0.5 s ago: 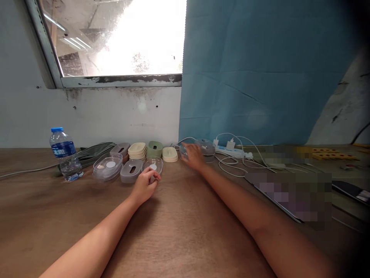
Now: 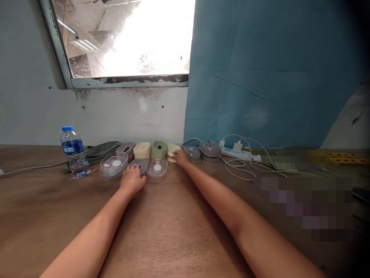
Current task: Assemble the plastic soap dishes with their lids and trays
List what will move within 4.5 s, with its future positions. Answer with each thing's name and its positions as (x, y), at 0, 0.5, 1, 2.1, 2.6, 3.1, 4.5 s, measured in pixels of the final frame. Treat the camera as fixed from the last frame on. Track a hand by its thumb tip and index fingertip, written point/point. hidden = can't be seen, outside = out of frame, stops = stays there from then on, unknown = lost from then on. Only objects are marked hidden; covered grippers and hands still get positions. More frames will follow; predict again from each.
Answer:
cream soap dish base: (173, 151) (179, 187) (185, 210) stops
gray slotted soap tray: (138, 165) (138, 164) (171, 161) (186, 198) stops
clear plastic soap dish lid: (157, 168) (157, 168) (157, 168) (157, 168) (158, 166) (157, 155) (184, 192)
left hand: (143, 176)/(140, 169) (143, 171)/(142, 171) (162, 174)/(166, 168) (168, 210)/(177, 207) (150, 178)/(155, 177) (150, 163)/(147, 160) (167, 192)/(170, 183)
right hand: (171, 155)/(172, 151) (200, 199)/(194, 196) (211, 192)/(207, 171) (206, 218)/(190, 201) unknown

